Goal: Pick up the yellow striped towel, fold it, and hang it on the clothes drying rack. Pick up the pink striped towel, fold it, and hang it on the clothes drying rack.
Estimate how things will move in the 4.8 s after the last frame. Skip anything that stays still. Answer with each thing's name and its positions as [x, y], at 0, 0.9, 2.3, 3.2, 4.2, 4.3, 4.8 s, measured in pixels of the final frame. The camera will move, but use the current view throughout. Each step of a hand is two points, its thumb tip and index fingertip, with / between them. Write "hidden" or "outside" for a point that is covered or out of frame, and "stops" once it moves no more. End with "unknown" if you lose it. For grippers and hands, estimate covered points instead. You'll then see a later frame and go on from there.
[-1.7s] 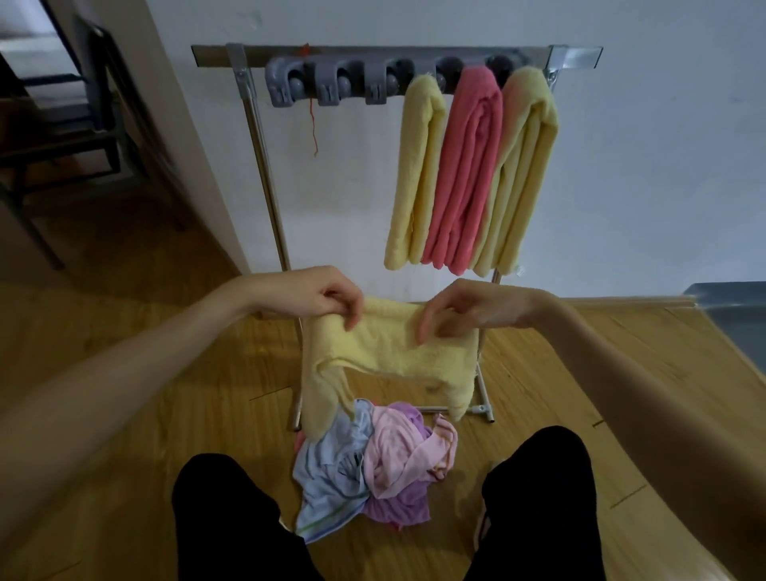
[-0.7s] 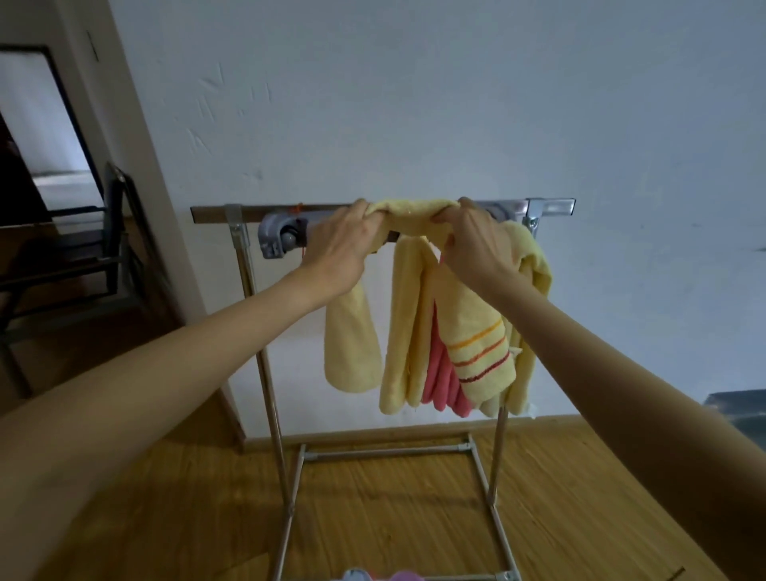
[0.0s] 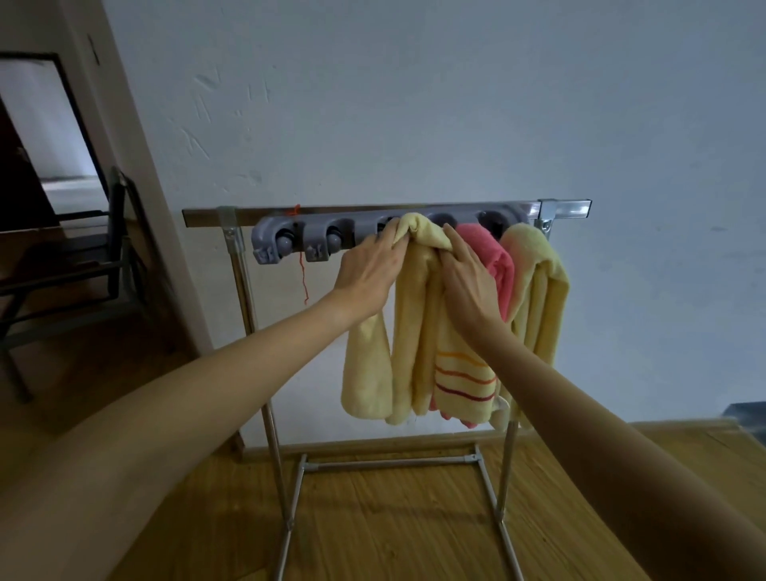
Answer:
yellow striped towel: [421, 234] [393, 352] [365, 493] [395, 556] stops
left hand: [373, 267]/[404, 219] [376, 349]/[367, 350] [367, 361]/[360, 362] outside outside outside outside
right hand: [442, 265]/[435, 243] [451, 328]/[463, 288] [427, 368]/[432, 364] outside outside outside outside

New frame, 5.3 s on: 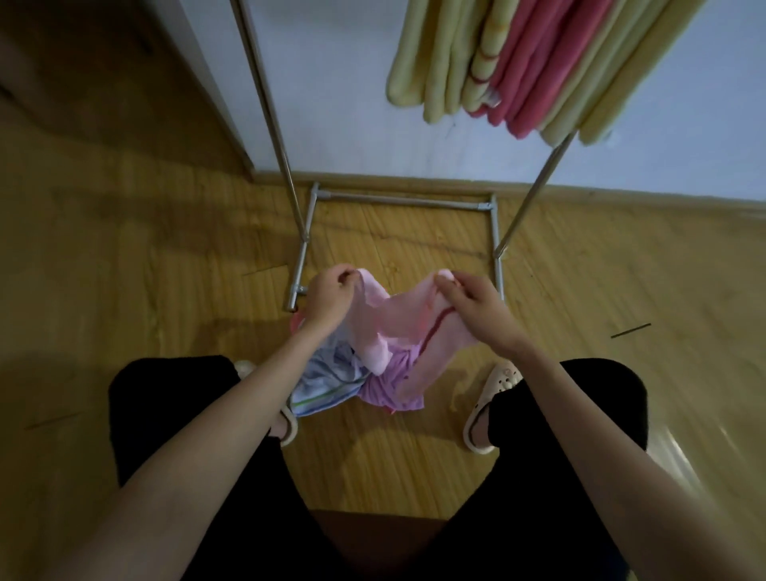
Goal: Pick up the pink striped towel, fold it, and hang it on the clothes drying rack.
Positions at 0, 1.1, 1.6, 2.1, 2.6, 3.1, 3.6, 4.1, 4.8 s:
pink striped towel: [401, 323] [400, 358] [384, 363] [378, 408] [320, 421] [284, 414] [289, 427] [296, 425] [356, 428]
left hand: [351, 274]/[358, 275] [386, 305]/[359, 301] [335, 296]/[339, 312] [320, 295]/[327, 286] [267, 266]/[274, 254] [252, 246]/[257, 234] [237, 242]/[245, 224] [207, 225]/[198, 230] [265, 119]/[235, 158]
right hand: [436, 276]/[444, 302] [464, 154]/[428, 182] [489, 172]/[472, 195] [469, 293]/[473, 287] [411, 310]/[419, 326] [388, 342]/[369, 333] [363, 341]/[369, 341] [431, 233]/[430, 225] [524, 145]/[549, 132]

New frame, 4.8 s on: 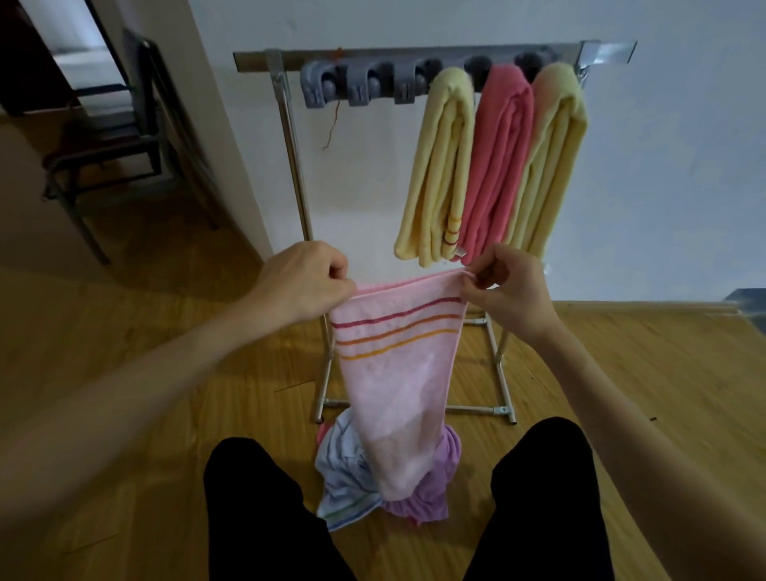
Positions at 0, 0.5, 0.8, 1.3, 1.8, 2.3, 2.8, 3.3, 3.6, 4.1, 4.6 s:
pink striped towel: [397, 377] [411, 374] [412, 389] [419, 390] [407, 391] [407, 381] [403, 381] [389, 357] [413, 343] [369, 384] [371, 418]
left hand: [347, 279]/[336, 295] [397, 324]/[432, 306] [373, 376]/[410, 371] [408, 346]/[408, 349] [428, 288]/[426, 282] [429, 285]/[433, 269] [429, 261]/[422, 254] [388, 372]/[385, 355] [395, 384]/[389, 389] [393, 351]/[392, 355] [394, 386]/[384, 389]
right hand: [462, 281]/[471, 276] [456, 273]/[461, 258] [437, 286]/[437, 270] [444, 281]/[444, 265] [435, 276]/[440, 260] [429, 276]/[435, 262] [426, 271]/[434, 249] [402, 272]/[416, 256] [474, 264]/[493, 259] [446, 408]/[452, 387] [394, 397]/[396, 393]

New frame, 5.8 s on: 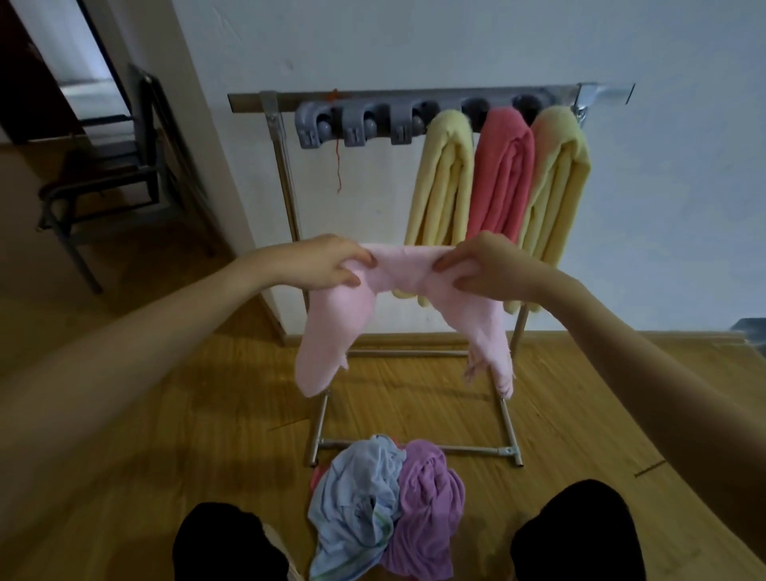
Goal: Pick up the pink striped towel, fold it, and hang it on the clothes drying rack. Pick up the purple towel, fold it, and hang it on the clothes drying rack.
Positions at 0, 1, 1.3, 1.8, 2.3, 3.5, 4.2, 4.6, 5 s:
pink striped towel: [405, 271] [377, 116] [375, 145] [361, 165] [369, 192] [405, 247] stops
purple towel: [425, 509] [425, 509] [425, 509] [425, 509] [425, 509] [425, 509] [425, 509] [414, 417] [416, 423]
left hand: [362, 278]/[380, 259] [371, 147]/[391, 93] [371, 176]/[396, 123] [374, 212]/[373, 159] [389, 265]/[377, 266] [375, 362]/[374, 351] [400, 507]/[402, 498] [414, 470]/[410, 466] [416, 466]/[414, 466]
right hand: [460, 277]/[431, 268] [415, 165]/[416, 113] [415, 189]/[418, 141] [419, 204]/[426, 185] [420, 236]/[424, 241] [413, 336]/[416, 324] [445, 518]/[441, 497] [447, 482]/[447, 464] [439, 482]/[445, 469]

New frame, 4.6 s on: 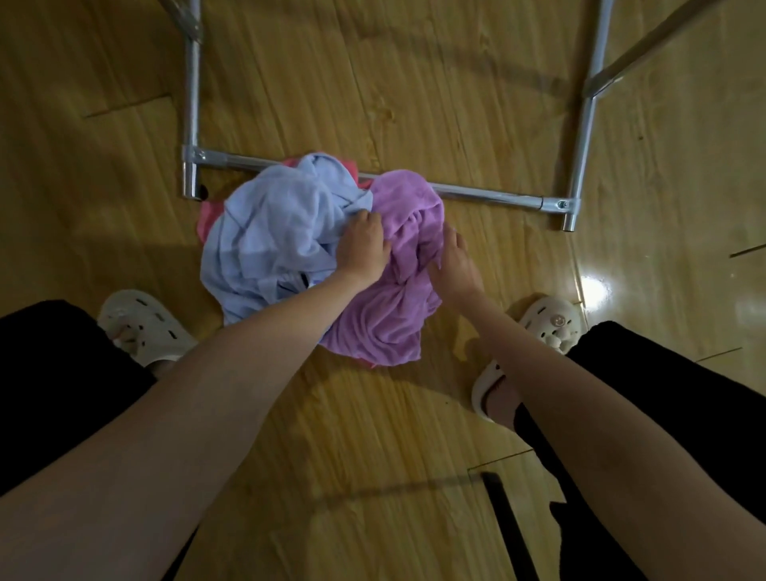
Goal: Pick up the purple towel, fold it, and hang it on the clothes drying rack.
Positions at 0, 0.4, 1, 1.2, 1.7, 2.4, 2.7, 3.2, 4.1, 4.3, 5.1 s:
purple towel: [395, 270] [397, 280] [379, 357] [364, 460] hidden hidden hidden hidden hidden hidden hidden
left hand: [383, 236]/[376, 227] [387, 251]/[382, 251] [354, 290]/[348, 293] [308, 392]/[283, 419] unknown
right hand: [439, 259]/[445, 226] [424, 264]/[441, 238] [411, 308]/[421, 295] [452, 387]/[454, 360] unknown

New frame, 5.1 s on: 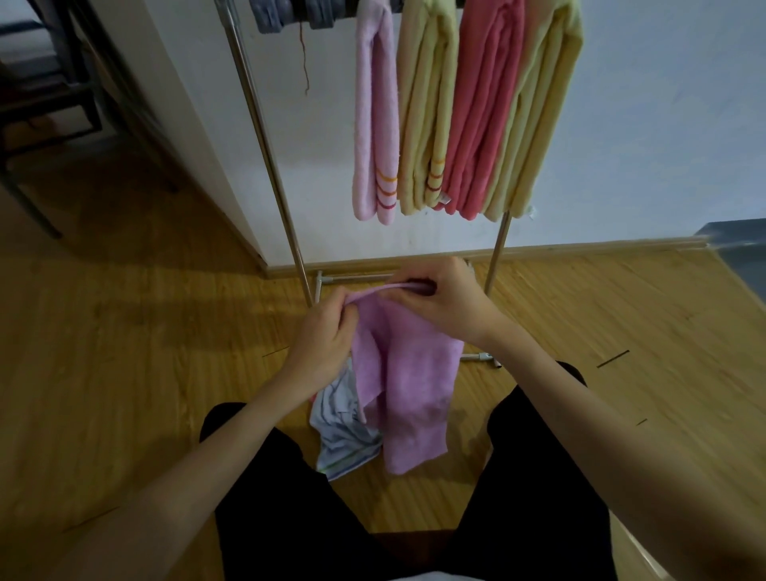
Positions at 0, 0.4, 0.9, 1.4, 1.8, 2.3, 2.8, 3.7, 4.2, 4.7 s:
purple towel: [407, 371] [382, 363] [388, 373] [379, 360] [381, 359] [375, 352] [390, 330] [392, 321] [412, 330] [401, 347]
left hand: [356, 300]/[364, 310] [336, 272]/[347, 283] [325, 291]/[335, 297] [333, 282]/[346, 273] [340, 278]/[348, 272] [310, 271]/[319, 269] [314, 235]/[321, 238] [314, 216]/[343, 221] [348, 230]/[376, 215] [386, 306]/[422, 287]
right hand: [387, 289]/[385, 293] [426, 296]/[419, 295] [432, 315]/[425, 308] [418, 357]/[409, 358] [378, 370]/[394, 367] [419, 307]/[421, 318] [453, 230]/[441, 228] [469, 215]/[455, 210] [477, 203]/[476, 176] [444, 215]/[430, 204]

